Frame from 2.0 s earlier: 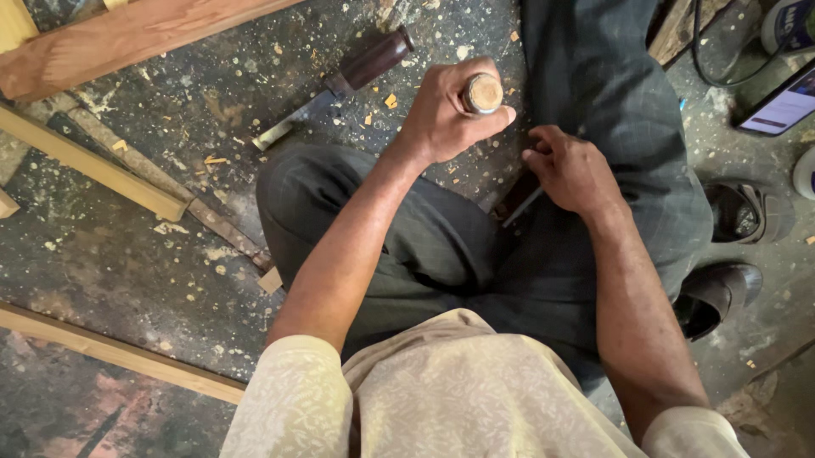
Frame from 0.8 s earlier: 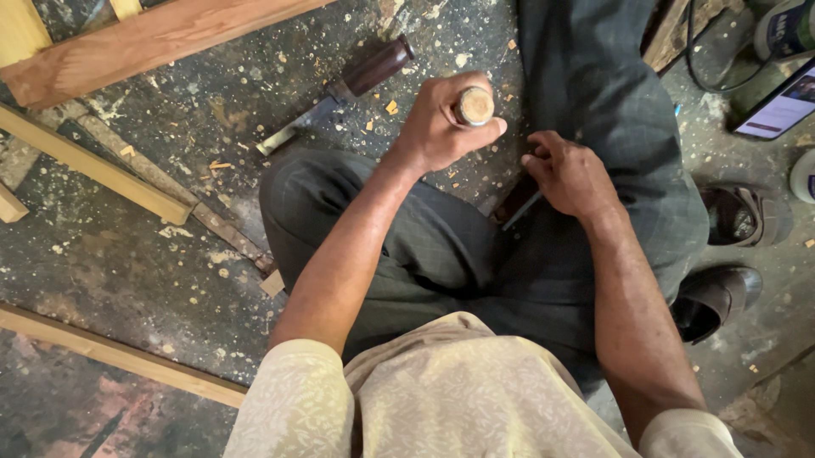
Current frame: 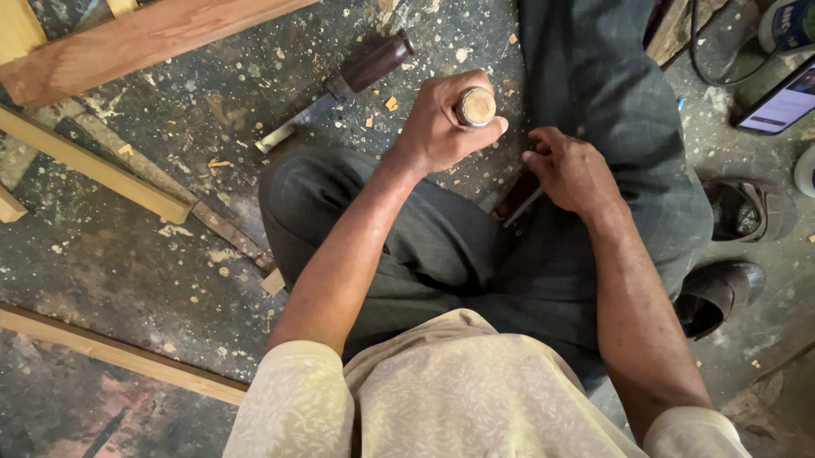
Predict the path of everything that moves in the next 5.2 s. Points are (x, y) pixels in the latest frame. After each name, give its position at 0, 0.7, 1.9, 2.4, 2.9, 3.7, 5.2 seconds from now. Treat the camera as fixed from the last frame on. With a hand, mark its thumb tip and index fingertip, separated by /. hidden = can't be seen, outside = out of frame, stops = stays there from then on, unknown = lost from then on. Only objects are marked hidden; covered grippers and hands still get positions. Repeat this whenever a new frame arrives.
dark wooden mallet: hidden outside (676, 109) (733, 133) (774, 191) (787, 212) (643, 113)
right hand: (526, 157)/(533, 134) outside (576, 189)/(598, 176) (612, 196)/(633, 192) (665, 213)/(688, 204) (677, 222)/(700, 215) (589, 179)/(629, 154)

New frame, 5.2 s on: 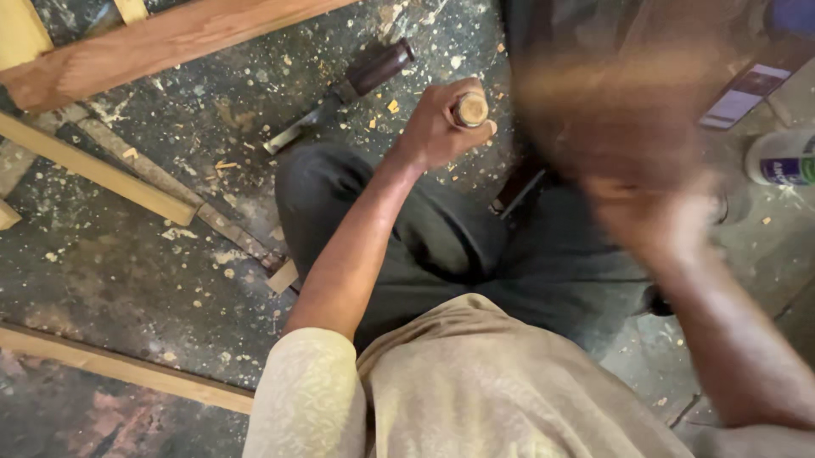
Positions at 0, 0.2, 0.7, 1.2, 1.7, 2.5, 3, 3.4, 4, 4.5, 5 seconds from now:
chisel with light wooden handle: (470, 111) (463, 109) (462, 121) (479, 66) (505, 86) (505, 84) (515, 93) (515, 92) (488, 103) (489, 111) (496, 102)
dark wooden mallet: (618, 108) (603, 88) (582, 111) (663, 208) (638, 217) (700, 193) (727, 296) (669, 229) (568, 114) (737, 200) (737, 153)
left hand: (491, 128)/(475, 117) (485, 130)/(472, 116) (480, 133)/(476, 114) (513, 83)/(490, 80) (522, 104)/(505, 97) (523, 102)/(510, 93) (530, 107)/(516, 97) (529, 109)/(516, 100) (503, 120)/(499, 113) (503, 126)/(488, 118) (516, 109)/(502, 103)
right hand: (574, 171)/(607, 147) (609, 162)/(652, 127) (599, 195)/(643, 169) (625, 279)/(640, 289) (622, 281)/(645, 270) (637, 267)/(649, 278) (712, 275)/(716, 275) (698, 245)/(717, 237) (587, 213)/(623, 188) (576, 197)/(608, 187) (661, 239)/(689, 241)

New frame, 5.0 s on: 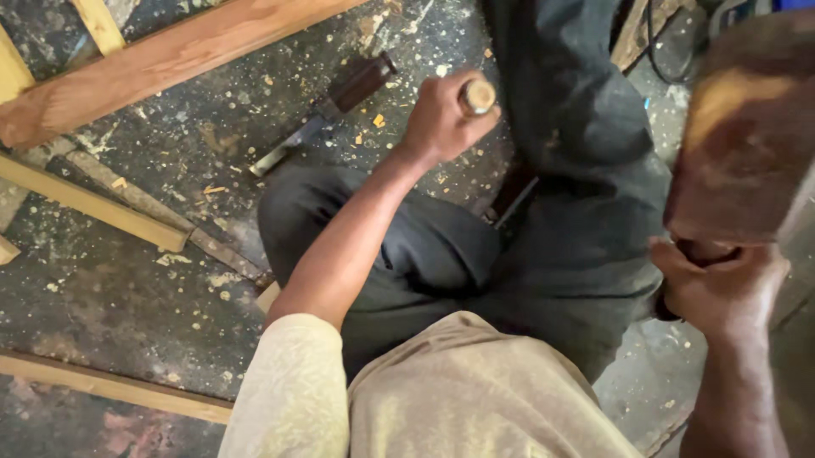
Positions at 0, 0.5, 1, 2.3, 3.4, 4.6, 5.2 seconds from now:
chisel with light wooden handle: (478, 97) (497, 80) (493, 95) (480, 110) (460, 113) (463, 82) (490, 77)
dark wooden mallet: (745, 140) (761, 254) (645, 103) (681, 186) (730, 92) (671, 162) (694, 228)
left hand: (498, 104)/(484, 98) (515, 95)/(494, 90) (508, 117)/(492, 111) (502, 118)/(482, 115) (479, 131)/(463, 124) (489, 93)/(465, 93) (509, 93)/(491, 86)
right hand: (662, 236)/(692, 238) (712, 237)/(717, 243) (620, 210)/(639, 202) (624, 269)/(640, 272) (623, 185)/(667, 167) (620, 258)/(628, 253) (674, 223)/(685, 218)

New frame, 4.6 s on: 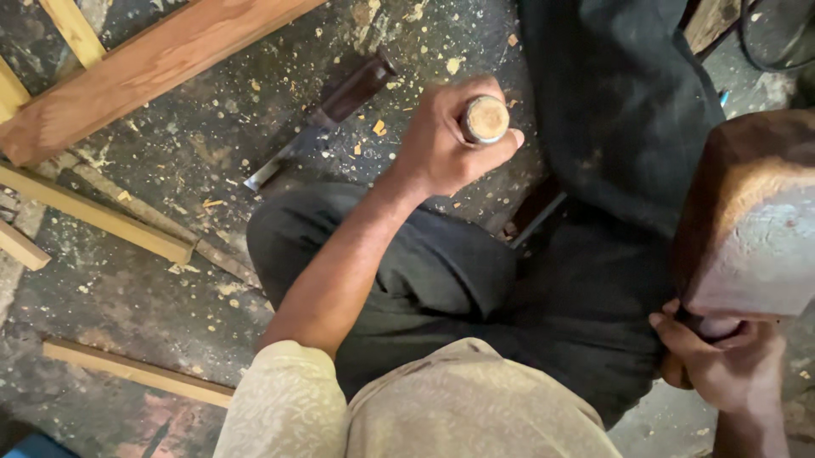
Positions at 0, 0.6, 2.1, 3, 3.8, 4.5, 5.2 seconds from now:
chisel with light wooden handle: (485, 120) (526, 101) (463, 129) (459, 73) (487, 53) (583, 23) (467, 64)
dark wooden mallet: (751, 223) (765, 304) (773, 227) (508, 49) stops
short thin wood strip: hidden hidden hidden hidden (418, 105) (510, 134) (416, 108)
left hand: (516, 134)/(487, 133) (544, 130)/(522, 119) (467, 179)/(445, 167) (499, 151)/(477, 130) (417, 128)/(396, 98) (478, 149)/(484, 142) (407, 130)/(409, 130)
right hand: (662, 318)/(672, 315) (740, 287)/(757, 281) (606, 260)/(647, 226) (454, 187)/(474, 148) (508, 133)/(523, 114) (541, 131)/(538, 124) (487, 141)/(509, 105)

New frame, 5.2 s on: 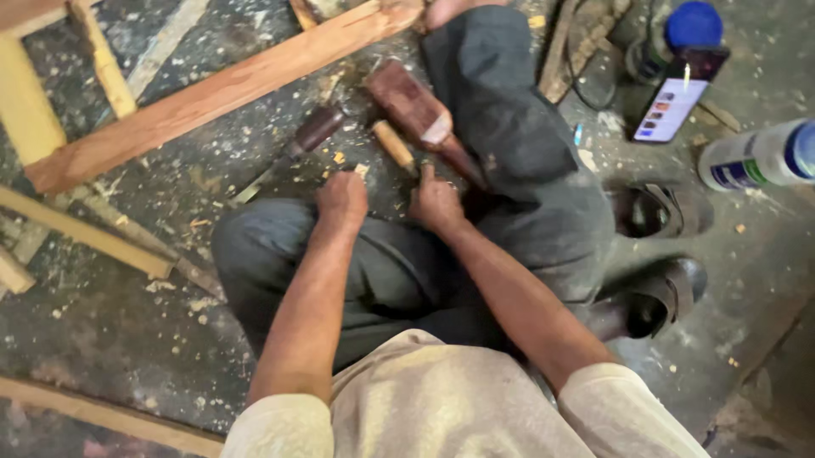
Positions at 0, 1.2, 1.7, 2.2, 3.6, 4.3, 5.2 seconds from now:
short thin wood strip: (360, 172) (349, 193) stops
small flat wood block: hidden outside (420, 122) (375, 210) hidden hidden hidden
long yellowish wooden batten: (76, 232) (76, 232) (76, 232) (76, 232) (76, 232) (76, 232) (223, 315)
left hand: (355, 188)/(357, 191) (397, 167)/(380, 140) (380, 166)/(365, 146) (243, 307)/(258, 298) (226, 313)/(199, 304) (161, 317)/(130, 329) (301, 394)/(285, 396)
right hand: (417, 191)/(428, 165) outside (448, 148)/(461, 120) (388, 218)/(398, 199) (365, 206)/(350, 189) (359, 202)/(349, 193) (358, 204)/(343, 189)

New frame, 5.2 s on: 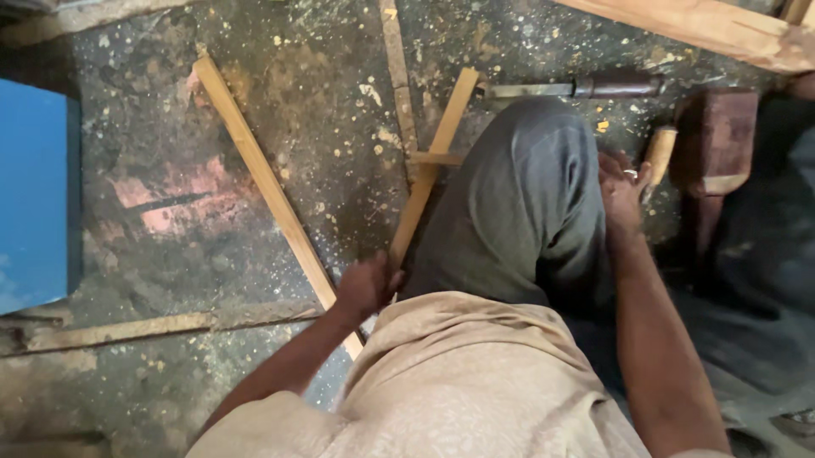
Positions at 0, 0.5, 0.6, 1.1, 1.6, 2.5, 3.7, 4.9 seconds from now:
chisel with light wooden handle: (656, 165) (656, 165) (656, 165) (656, 165) (656, 176) (699, 148) (703, 105) (697, 103)
long yellowish wooden batten: (433, 165) (449, 130) (448, 120) (465, 90) (469, 84) (510, 70) stops
left hand: (400, 273)/(385, 262) (420, 230)/(420, 222) (416, 208)/(417, 186) (434, 162)/(453, 147) (436, 159)/(449, 141) (742, 116)/(724, 51) (782, 121)/(761, 107) (776, 120)/(754, 107)
right hand: (584, 179)/(584, 154) (586, 182)/(583, 163) (581, 188)/(580, 171) (695, 200)/(704, 195) (609, 198)/(641, 199) (682, 196)/(707, 193) (715, 216)/(771, 202) (668, 212)/(741, 198)

